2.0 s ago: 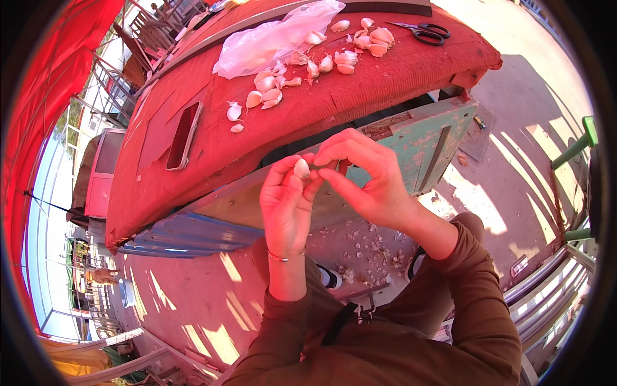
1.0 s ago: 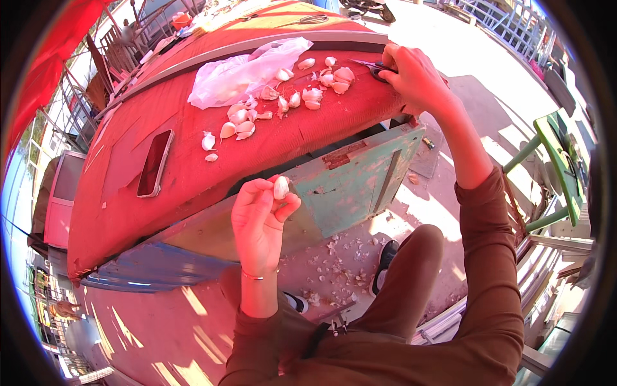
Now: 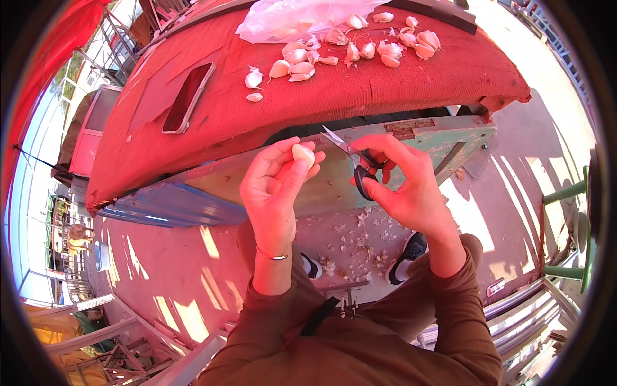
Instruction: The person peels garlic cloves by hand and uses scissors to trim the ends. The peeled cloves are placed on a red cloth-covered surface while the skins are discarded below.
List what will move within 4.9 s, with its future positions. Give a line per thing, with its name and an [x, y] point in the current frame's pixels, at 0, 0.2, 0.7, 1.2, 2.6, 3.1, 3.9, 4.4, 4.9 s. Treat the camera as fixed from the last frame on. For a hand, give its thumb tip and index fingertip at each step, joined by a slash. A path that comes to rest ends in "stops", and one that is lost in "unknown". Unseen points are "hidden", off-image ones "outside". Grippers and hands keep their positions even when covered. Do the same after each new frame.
black-handled scissors: [355, 161] [341, 174] [341, 184] [342, 187] [343, 189] [343, 192] stops
smooth pale garlic clove: [303, 154] [295, 158] [294, 164] [294, 167] [293, 169] stops
left hand: [303, 159]/[296, 138] [294, 165]/[286, 144] [290, 173]/[285, 148] [289, 175]/[285, 148] [289, 177]/[280, 151] [287, 176]/[282, 151] [282, 176]/[279, 151] stops
right hand: [362, 183]/[356, 151] [354, 190]/[341, 158] [351, 200]/[338, 172] [352, 202]/[338, 173] [349, 210]/[337, 180] stops

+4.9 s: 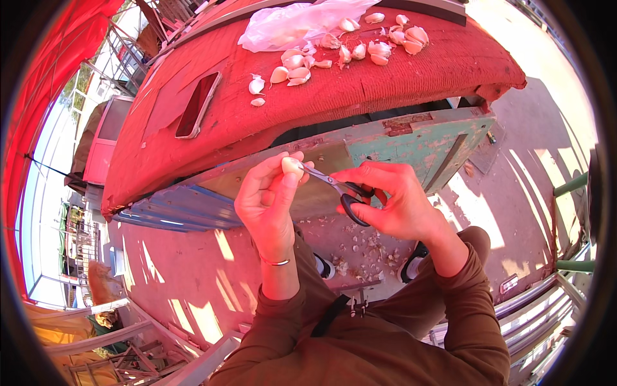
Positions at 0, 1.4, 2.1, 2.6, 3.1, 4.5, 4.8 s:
black-handled scissors: [343, 189] [452, 41] [446, 40] [446, 40] [446, 40] [446, 40] [458, 44]
smooth pale garlic clove: [292, 167] [338, 137] [345, 149] [346, 146] [345, 149] [328, 142] [324, 141]
left hand: [290, 174]/[281, 152] [333, 141]/[333, 122] [344, 157]/[338, 136] [342, 156]/[340, 133] [353, 164]/[341, 133] [325, 151]/[323, 126] [319, 152]/[316, 123]
right hand: [350, 207]/[336, 179] [461, 31]/[465, 26] [363, 152]/[361, 134] [360, 154]/[366, 145] [364, 157]/[368, 148] [421, 101]/[429, 99] [468, 47]/[468, 41]

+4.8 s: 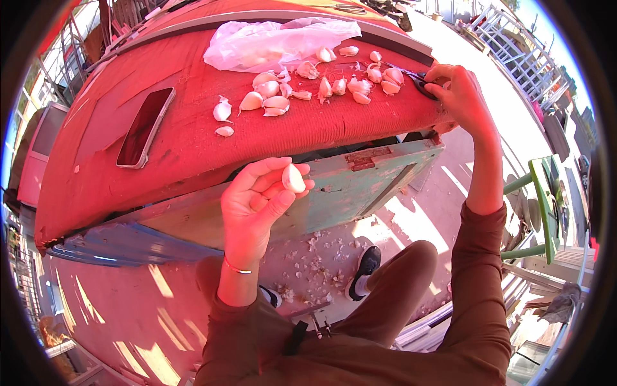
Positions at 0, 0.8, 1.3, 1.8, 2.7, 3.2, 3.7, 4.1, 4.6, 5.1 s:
black-handled scissors: [421, 82] [448, 70] [326, 189] [317, 193] [334, 182] [351, 166] [324, 185] [321, 184] [337, 175] [394, 138]
smooth pale garlic clove: [293, 179] [283, 174] [277, 175] [276, 171] [308, 187] [303, 182] [283, 168] [278, 169] [283, 173] [238, 16]
left hand: [290, 190]/[284, 158] [288, 187]/[273, 158] [281, 189]/[263, 159] [281, 184]/[267, 158] [306, 198]/[303, 174] [305, 195]/[295, 165] [287, 181]/[272, 151] [282, 183]/[265, 154] [285, 186]/[268, 155] [241, 21]/[234, 8]
right hand: [429, 85]/[429, 80] [452, 79]/[456, 71] [343, 208]/[326, 176] [329, 213]/[313, 178] [326, 196]/[334, 161] [347, 177]/[355, 147] [331, 202]/[324, 169] [328, 201]/[320, 173] [342, 190]/[334, 163] [391, 162]/[390, 120]

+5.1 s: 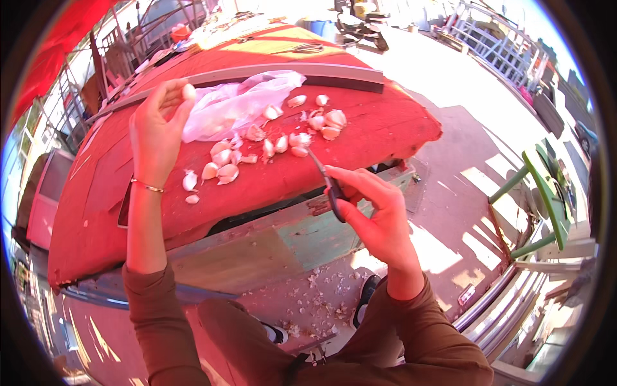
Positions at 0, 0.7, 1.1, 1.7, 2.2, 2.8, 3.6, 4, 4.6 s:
black-handled scissors: [330, 185] [357, 155] [389, 153] [382, 155] [376, 154] [369, 155] [357, 159] [350, 162] [343, 164]
plump white garlic clove: [273, 112] [273, 112] [273, 112] [266, 117] [274, 114] [248, 113] [271, 128] [274, 132] [274, 132]
left hand: [191, 97]/[185, 84] [209, 97]/[213, 98] [243, 103]/[254, 95] [263, 119]/[259, 111] [270, 120]/[270, 111] [246, 117]/[242, 111] [258, 127]/[252, 126] [246, 119]/[239, 113] [261, 161]/[262, 151]
right hand: [340, 205]/[328, 167] [357, 180]/[369, 140] [387, 168]/[391, 136] [381, 166]/[383, 136] [377, 165]/[377, 136] [368, 167]/[369, 137] [360, 173]/[357, 142] [354, 175]/[350, 145] [347, 178]/[343, 148]

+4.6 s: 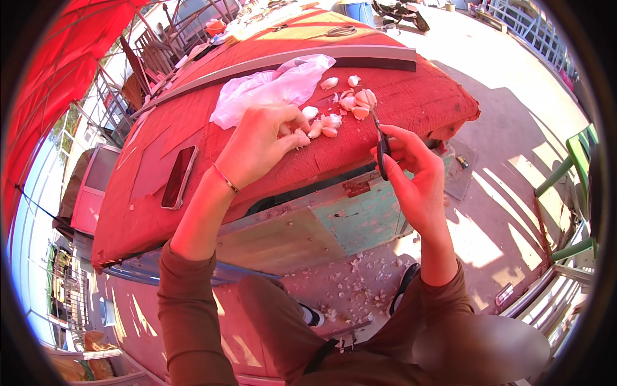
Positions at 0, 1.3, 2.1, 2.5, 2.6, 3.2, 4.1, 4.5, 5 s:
black-handled scissors: [381, 144] [322, 206] [319, 226] [330, 208] [327, 207] [354, 185] [351, 180] [344, 186] [335, 199]
garlic clove with ragged skin: [301, 136] [290, 177] [287, 187] [289, 180] [289, 177] hidden hidden hidden hidden
white teardrop garlic clove: [315, 128] [315, 128] [315, 128] [315, 128] [315, 128] [315, 128] [314, 128] [308, 150] [302, 165]
left hand: [300, 141]/[302, 131] [297, 184]/[282, 177] [289, 193]/[273, 189] [284, 185]/[271, 181] [283, 184]/[271, 180] [276, 149]/[270, 147] [313, 134]/[312, 125] [311, 155]/[305, 146] [306, 170]/[299, 158]
right hand: [385, 158]/[381, 128] [315, 231]/[321, 194] [306, 244]/[303, 225] [316, 228]/[317, 205] [314, 226]/[318, 203] [338, 197]/[338, 178] [334, 193]/[342, 175] [333, 203]/[341, 174] [324, 215]/[335, 186]

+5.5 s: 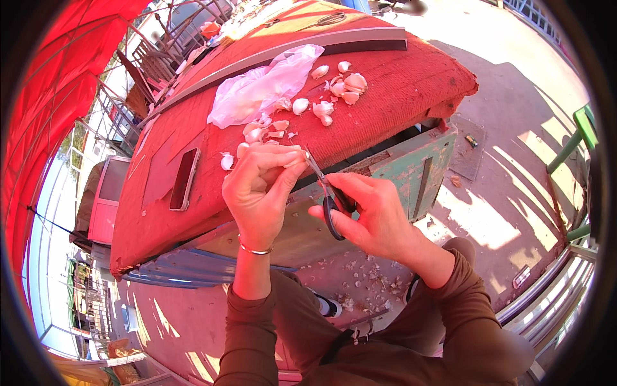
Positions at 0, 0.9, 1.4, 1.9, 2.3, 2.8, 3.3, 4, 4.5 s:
black-handled scissors: [329, 195] [344, 180] [370, 157] [365, 158] [350, 170] [336, 182] [336, 188] [330, 193] [333, 198]
white teardrop garlic clove: [297, 156] [290, 134] [305, 123] stops
pinkish papery garlic clove: [323, 108] [323, 108] [323, 108] [307, 92] [303, 127] [311, 148] [307, 160] [304, 159] [298, 161]
left hand: [298, 163]/[292, 155] [297, 138]/[291, 133] [307, 110]/[304, 100] [309, 94]/[303, 86] [296, 125]/[303, 113] [304, 147]/[311, 142] [297, 156]/[306, 153] [293, 158]/[303, 158] [288, 162]/[298, 161]
right hand: [318, 213]/[326, 185] [328, 192]/[334, 179] [348, 164]/[356, 156] [345, 166]/[353, 159] [340, 188]/[348, 158] [333, 198]/[341, 168] [328, 211]/[333, 181] [328, 214]/[332, 178] [322, 219]/[325, 194]

